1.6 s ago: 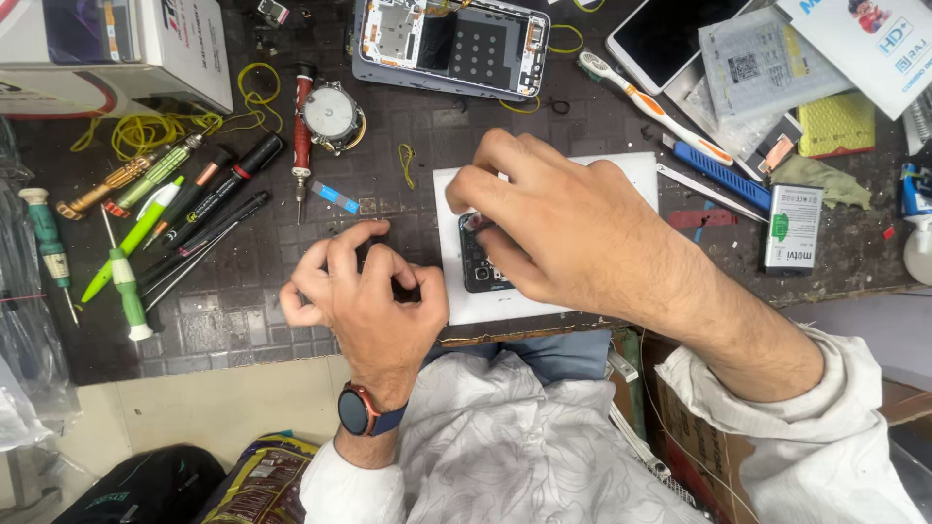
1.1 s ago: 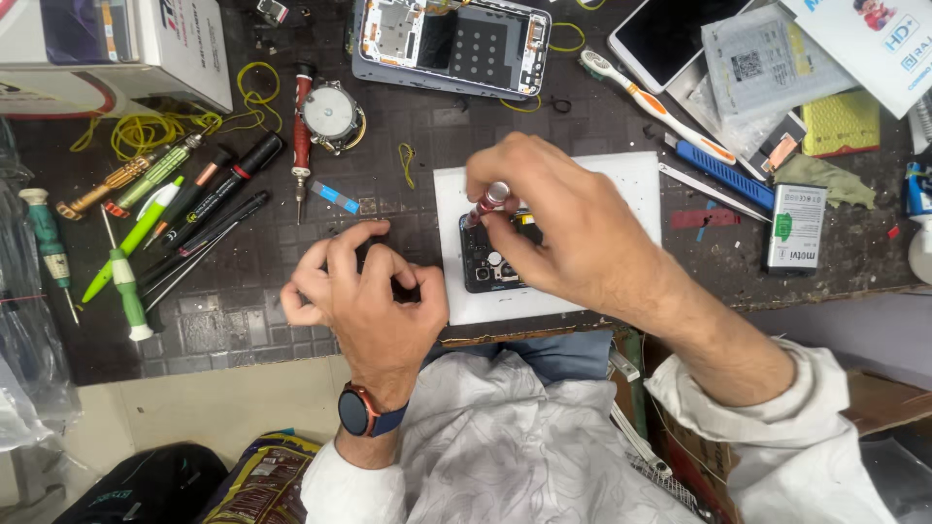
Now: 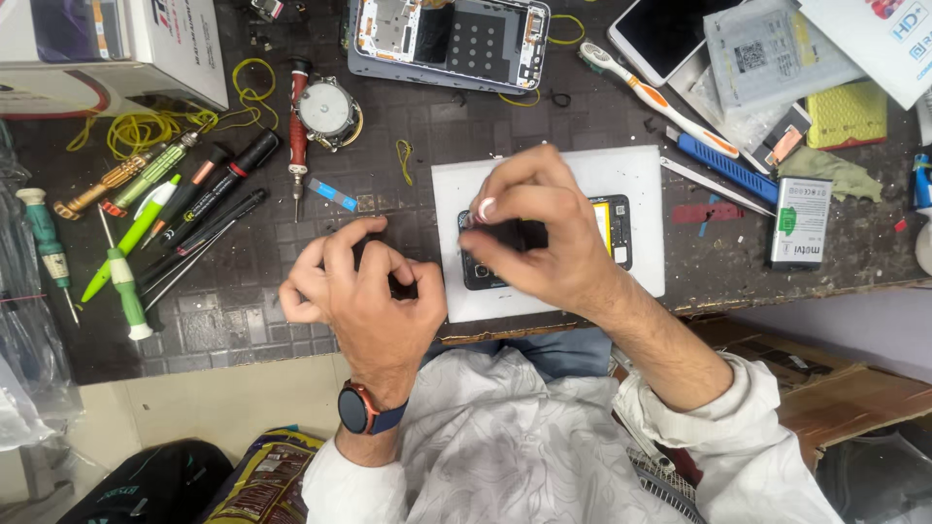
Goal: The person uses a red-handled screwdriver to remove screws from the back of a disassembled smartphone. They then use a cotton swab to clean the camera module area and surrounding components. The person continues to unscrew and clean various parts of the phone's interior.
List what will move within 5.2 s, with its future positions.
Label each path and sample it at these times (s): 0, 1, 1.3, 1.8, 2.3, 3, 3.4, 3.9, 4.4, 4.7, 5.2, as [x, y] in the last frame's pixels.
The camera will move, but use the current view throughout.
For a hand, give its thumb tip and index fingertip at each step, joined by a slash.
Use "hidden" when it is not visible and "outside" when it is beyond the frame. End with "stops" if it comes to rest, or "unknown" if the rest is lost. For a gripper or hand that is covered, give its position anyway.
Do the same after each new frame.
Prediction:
pinkish-red metal precision screwdriver: [482, 214] [487, 213] [487, 200] [500, 194] [509, 213] [476, 249] [482, 250] [485, 252] [486, 248] [487, 257] [474, 251]
left hand: [409, 266]/[405, 285] [410, 267]/[406, 283] [410, 267]/[406, 283] [453, 260]/[424, 234] [428, 262]/[421, 273] [405, 258]/[402, 278] [412, 253]/[407, 273] [414, 252]/[406, 272] [417, 252]/[409, 272] [416, 253]/[406, 274] [413, 242]/[405, 262]
right hand: [468, 237]/[493, 209] [471, 231]/[503, 200] [479, 228]/[504, 187] [497, 208]/[536, 151] [499, 231]/[537, 177] [471, 281]/[486, 245] [478, 259]/[482, 247] [473, 279]/[494, 249] [479, 258]/[493, 237] [476, 273]/[497, 255] [469, 274]/[486, 243]

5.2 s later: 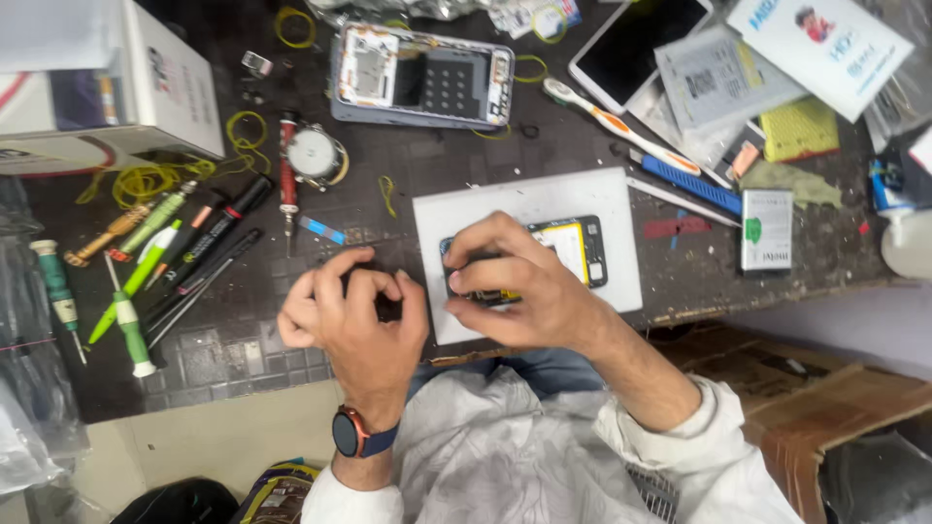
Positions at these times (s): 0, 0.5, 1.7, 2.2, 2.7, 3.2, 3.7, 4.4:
pinkish-red metal precision screwdriver: [456, 284] [460, 282] [470, 278] [502, 260] [484, 280] [470, 293] [477, 290] [488, 271]
left hand: [402, 277]/[394, 297] [405, 281]/[398, 301] [426, 293]/[412, 302] [428, 298]/[428, 297] [389, 290]/[389, 292] [394, 293]/[394, 293] [410, 294]/[411, 290] [431, 338]/[442, 313]
right hand: [454, 306]/[464, 276] [461, 293]/[464, 275] [465, 294]/[479, 270] [497, 271]/[536, 232] [477, 297]/[502, 260] [474, 308]/[475, 290] [474, 309]/[489, 299] [488, 285]/[515, 250]

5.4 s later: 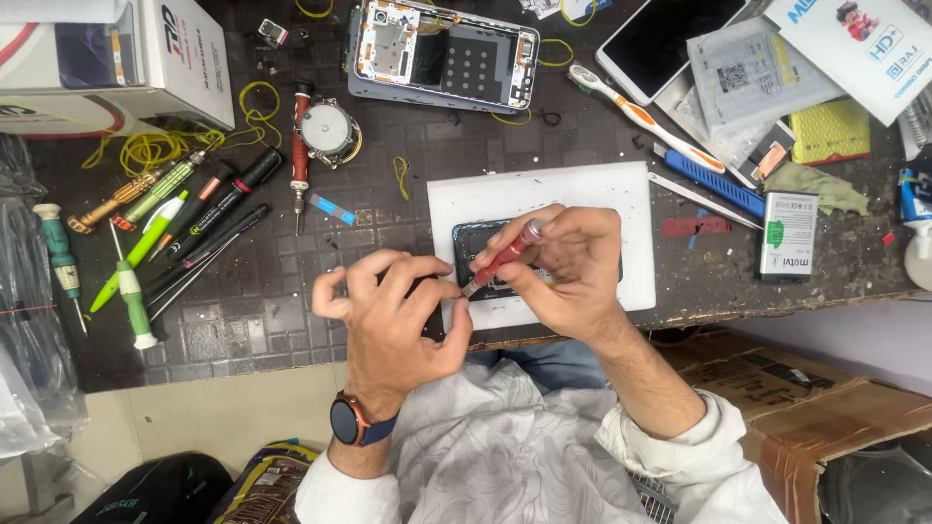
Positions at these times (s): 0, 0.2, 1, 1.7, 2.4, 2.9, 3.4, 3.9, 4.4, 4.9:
pinkish-red metal precision screwdriver: [504, 258] [547, 225] [568, 207] [557, 216] [560, 213] [540, 224] [540, 221] [548, 228] [575, 202] [576, 197]
left hand: [461, 300]/[452, 300] [444, 294]/[434, 298] [435, 276]/[416, 277] [444, 280]/[426, 279] [444, 280]/[423, 277] [444, 279]/[423, 278] [444, 281]/[426, 281] [451, 281]/[430, 266] stops
right hand: [501, 265]/[546, 227] [547, 229]/[609, 193] [562, 212]/[618, 184] [549, 224]/[600, 201] [556, 217]/[609, 192] [526, 230]/[568, 213] [534, 235]/[578, 213] [551, 228]/[606, 200] [582, 194]/[636, 180] [586, 187]/[635, 167]

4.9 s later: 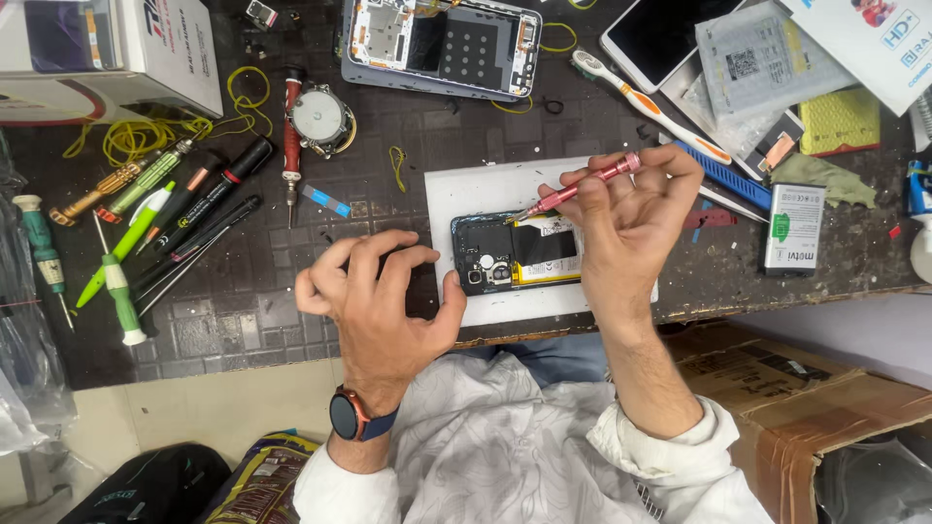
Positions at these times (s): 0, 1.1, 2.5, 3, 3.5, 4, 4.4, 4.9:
pinkish-red metal precision screwdriver: [577, 188] [575, 193] [534, 212] [531, 237] [723, 241] [696, 275] [693, 276] [664, 289]
left hand: [450, 276]/[431, 261] [453, 275]/[432, 258] [455, 277]/[433, 259] [474, 279]/[453, 249] [464, 278]/[448, 259] [463, 274]/[453, 254] stops
right hand: [588, 178]/[638, 157] [582, 183]/[630, 166] [528, 223]/[564, 195] [530, 238]/[583, 204] [694, 243]/[795, 230] [655, 274]/[759, 278] [653, 275]/[754, 283] [648, 284]/[700, 288]

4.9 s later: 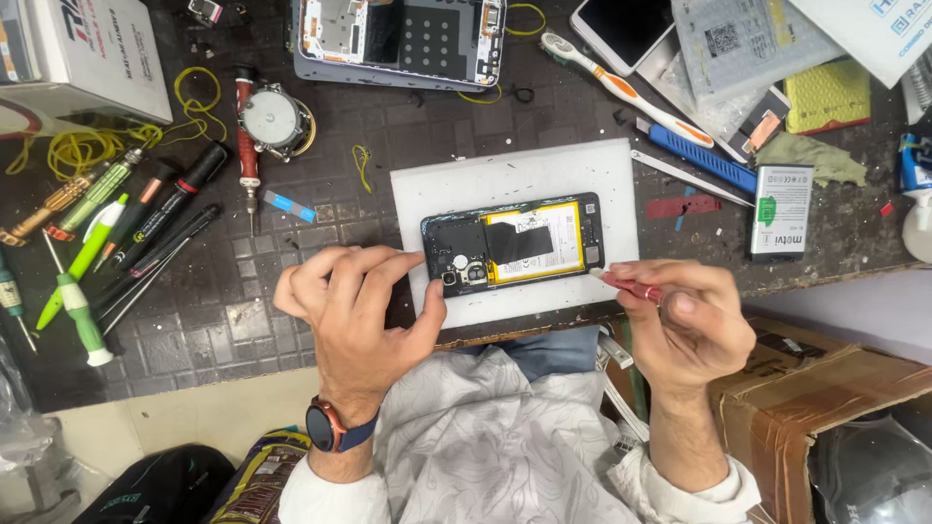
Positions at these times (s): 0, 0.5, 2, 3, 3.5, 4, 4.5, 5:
pinkish-red metal precision screwdriver: [641, 290] [645, 277] [651, 286] [656, 282] [659, 288] [692, 273] [659, 290] [688, 273]
left hand: [434, 283]/[416, 262] [432, 283]/[415, 262] [431, 285]/[414, 264] [429, 282]/[414, 264] [429, 281]/[414, 263] [437, 284]/[426, 273] [562, 317]/[561, 308] [371, 303]/[368, 312]
right hand: [626, 283]/[677, 290] [649, 278]/[704, 274] [631, 276]/[718, 284] [641, 274]/[716, 280] [632, 285]/[722, 301] [664, 265]/[754, 278] [649, 298]/[730, 279] [662, 264]/[744, 292]

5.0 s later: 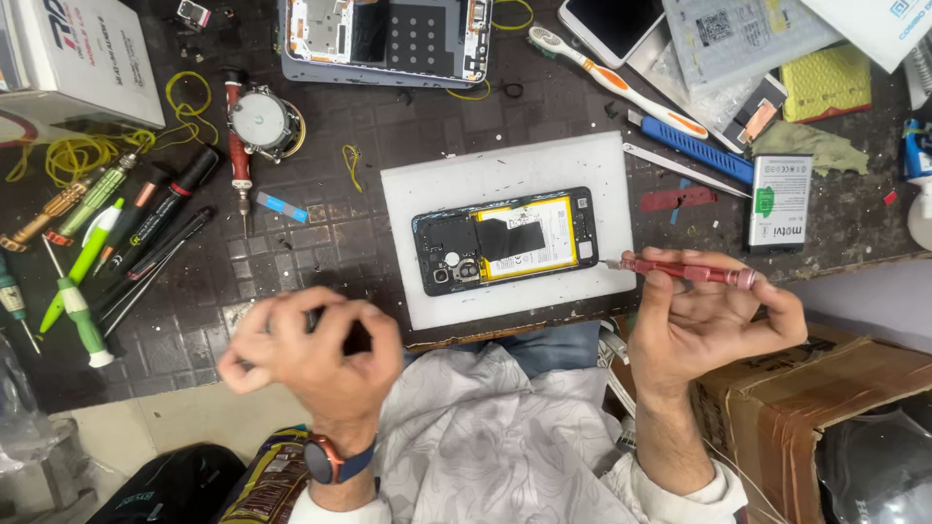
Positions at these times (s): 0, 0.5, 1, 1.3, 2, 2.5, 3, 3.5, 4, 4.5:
pinkish-red metal precision screwdriver: [684, 271] [660, 283] [645, 282] [652, 276] [656, 278] stops
left hand: [365, 307]/[362, 316] [351, 293]/[348, 332] [353, 293]/[347, 312] [353, 290]/[348, 311] [353, 293]/[346, 312] [351, 295]/[342, 313] [472, 334]/[428, 311] [464, 323]/[439, 319] [467, 321]/[443, 328] [467, 320]/[443, 328]
right hand: [658, 262]/[741, 290] [631, 272]/[709, 296] [626, 281]/[702, 287] [648, 278]/[708, 281] [644, 272]/[724, 279] [639, 270]/[725, 276] [635, 281]/[710, 280] [637, 268]/[727, 274] [635, 280]/[715, 280] [640, 269]/[722, 275]

